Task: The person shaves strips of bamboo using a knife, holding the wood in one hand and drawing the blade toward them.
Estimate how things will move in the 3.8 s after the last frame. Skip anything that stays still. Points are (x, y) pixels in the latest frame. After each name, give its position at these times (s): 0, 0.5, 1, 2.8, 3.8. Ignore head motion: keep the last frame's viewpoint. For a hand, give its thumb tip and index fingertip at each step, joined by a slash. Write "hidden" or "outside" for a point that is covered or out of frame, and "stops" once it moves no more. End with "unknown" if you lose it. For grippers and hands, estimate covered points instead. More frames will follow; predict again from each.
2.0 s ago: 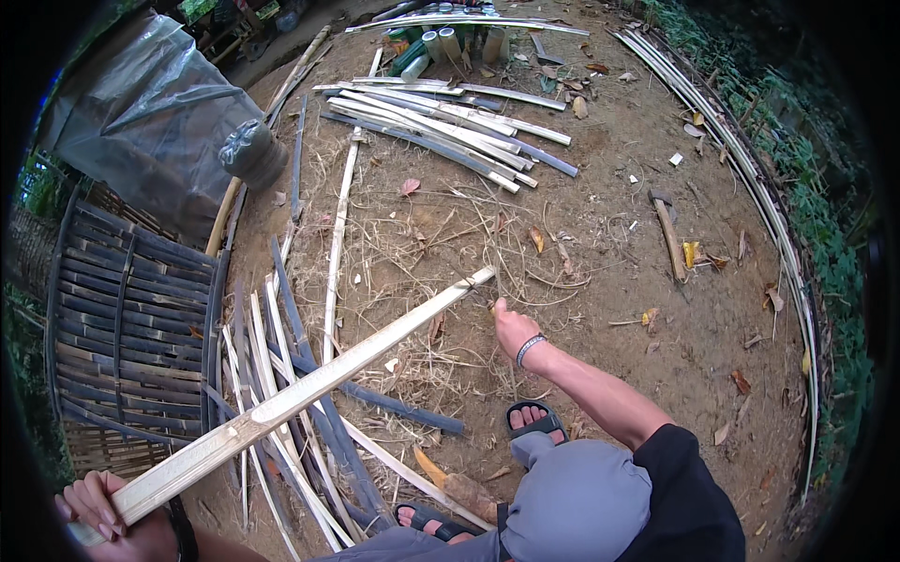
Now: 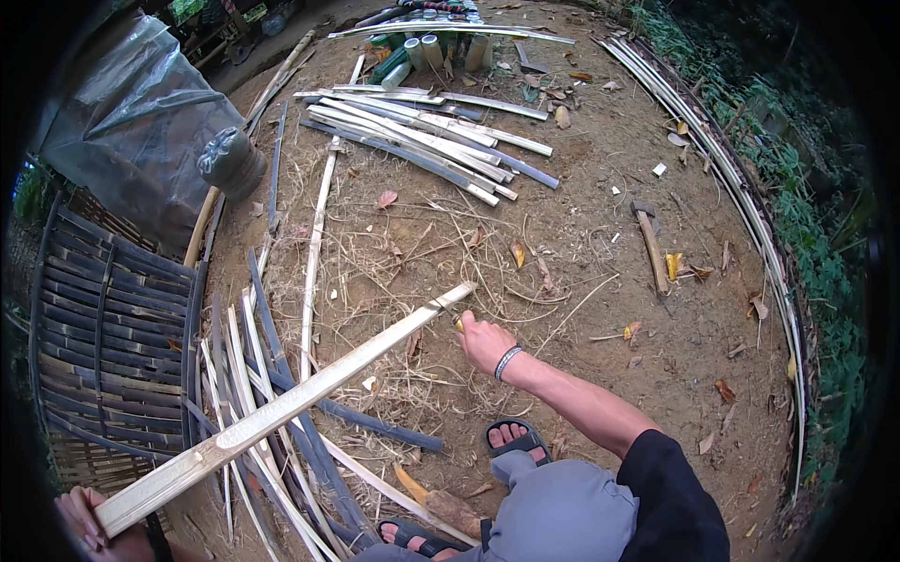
knife with yellow handle: (453, 318) (463, 321) (456, 315) (453, 310) (482, 299)
right hand: (466, 331)/(476, 324) (477, 335)/(481, 330) (471, 334)/(473, 326) (471, 333)/(472, 326) (487, 325)/(488, 320)

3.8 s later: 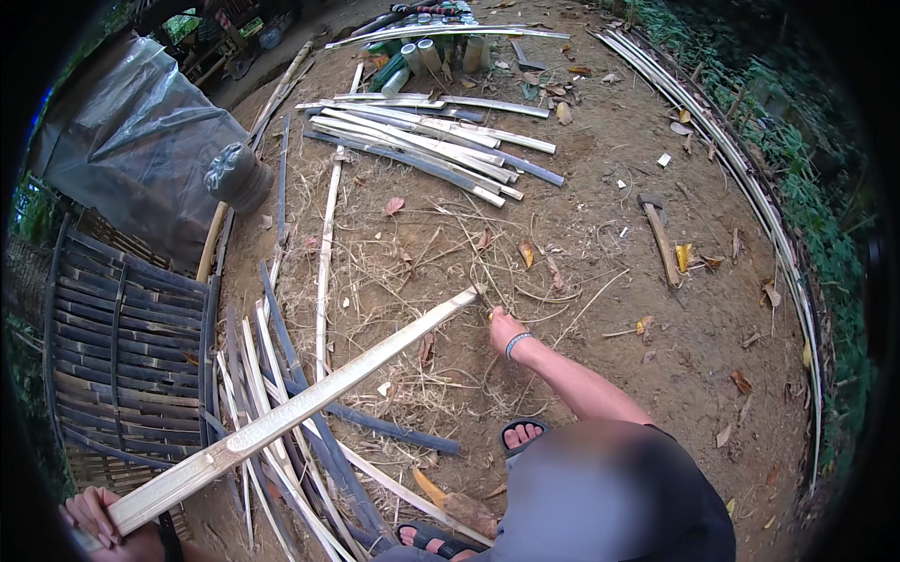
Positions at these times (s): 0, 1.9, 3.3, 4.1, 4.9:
pale bamboo strip: (309, 400) hidden (300, 412) hidden (175, 516)
knife with yellow handle: (487, 303) (459, 334) (494, 293) (81, 250) (243, 289)
right hand: (493, 329)/(494, 323) (476, 363)/(486, 353) (503, 323)/(507, 320) (81, 302)/(104, 288) (235, 325)/(260, 314)

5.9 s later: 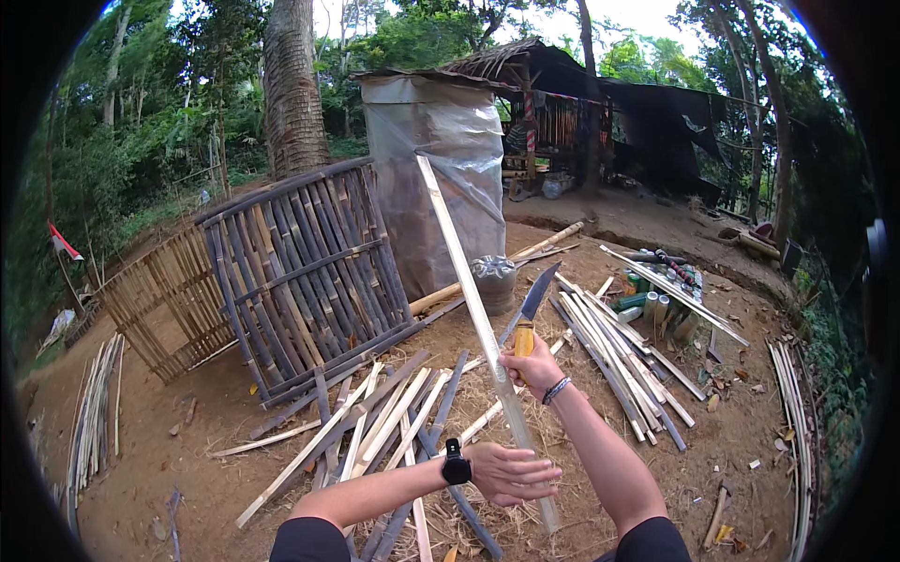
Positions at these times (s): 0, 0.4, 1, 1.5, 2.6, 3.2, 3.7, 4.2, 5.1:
pale bamboo strip: (485, 334) (486, 393) (453, 262) (449, 263) (450, 261) (423, 290) (407, 314) (421, 331) (430, 429)
knife with yellow handle: (527, 318) (505, 354) (516, 326) (518, 325) (514, 328) (506, 337) (517, 356) (534, 361) (540, 407)
left hand: (523, 504)/(554, 484) (456, 343)/(473, 352) (446, 291)/(462, 296) (443, 291)/(460, 295) (444, 291)/(461, 296) (399, 270)/(430, 267) (342, 274)/(366, 271) (344, 272)/(354, 272) (330, 376)/(348, 378)
right hand: (499, 359)/(514, 342) (490, 396)/(497, 378) (488, 371)/(502, 354) (488, 368)/(504, 350) (486, 369)/(503, 352) (487, 384)/(499, 364) (510, 400)/(514, 381) (525, 404)/(530, 386) (540, 421)/(547, 427)

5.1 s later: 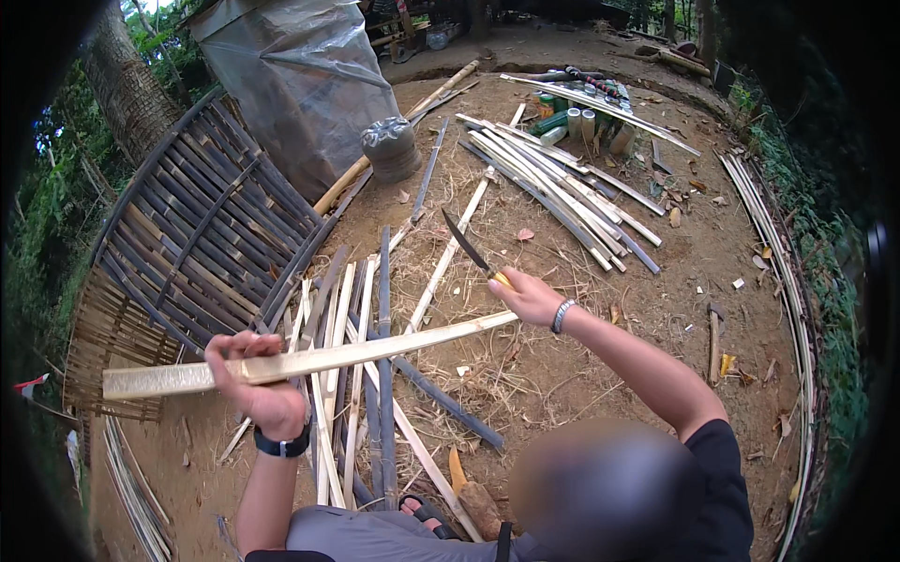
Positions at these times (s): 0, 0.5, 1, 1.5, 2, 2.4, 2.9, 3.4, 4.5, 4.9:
pale bamboo strip: (345, 355) (389, 386) (408, 404) (412, 395) (419, 393) (444, 399) (446, 404) (443, 400) (431, 389) (431, 391)
knife with yellow handle: (485, 267) (478, 385) (495, 368) (508, 362) (511, 355) (505, 363) (531, 345) (519, 354) (541, 329) (532, 334)
left hand: (205, 354)/(230, 341) (179, 425)/(219, 431) (194, 456)/(228, 470) (193, 438)/(221, 453) (190, 458)/(225, 474) outside/(281, 549) outside/(296, 559) outside/(282, 552) (189, 493)/(237, 497) (189, 495)/(237, 501)
right hand: (491, 284)/(503, 287) (493, 398)/(498, 387) (501, 382)/(511, 384) (510, 368)/(517, 371) (514, 364)/(525, 367) (515, 376)/(526, 377) (532, 359)/(545, 361) (522, 363)/(532, 363) (546, 335)/(555, 336) (538, 339)/(546, 339)

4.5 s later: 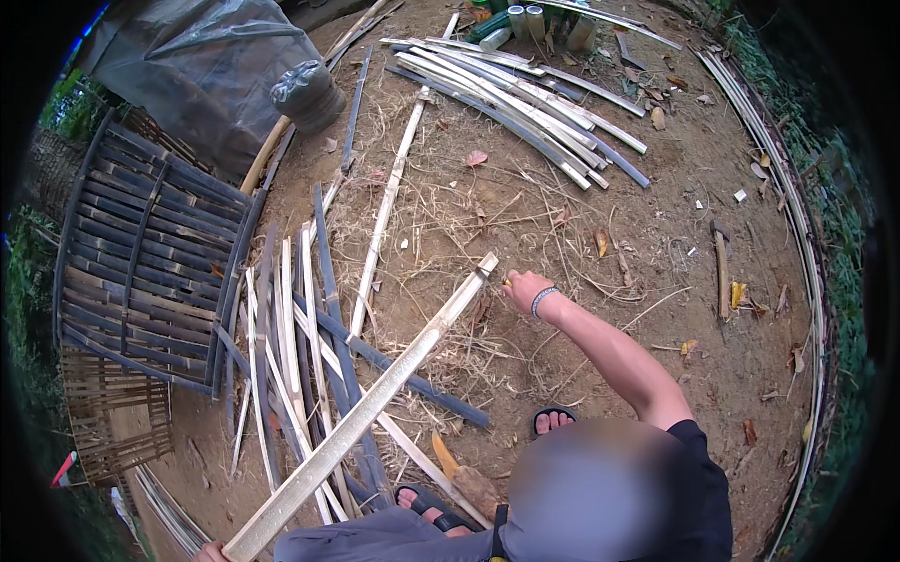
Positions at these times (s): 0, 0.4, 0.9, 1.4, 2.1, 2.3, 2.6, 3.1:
pale bamboo strip: (366, 412) (366, 414) (367, 411) (364, 411) (370, 404) (378, 394) (371, 403) (369, 412)
knife with yellow handle: (496, 281) (486, 290) (497, 277) (505, 269) (491, 280) (508, 274) (515, 271) (508, 263)
right hand: (504, 289)/(516, 286) (495, 295)/(506, 292) (503, 287)/(515, 284) (515, 281)/(521, 280) (504, 292)/(509, 289) (515, 287)/(525, 283) (523, 282)/(534, 278) (522, 279)/(527, 276)

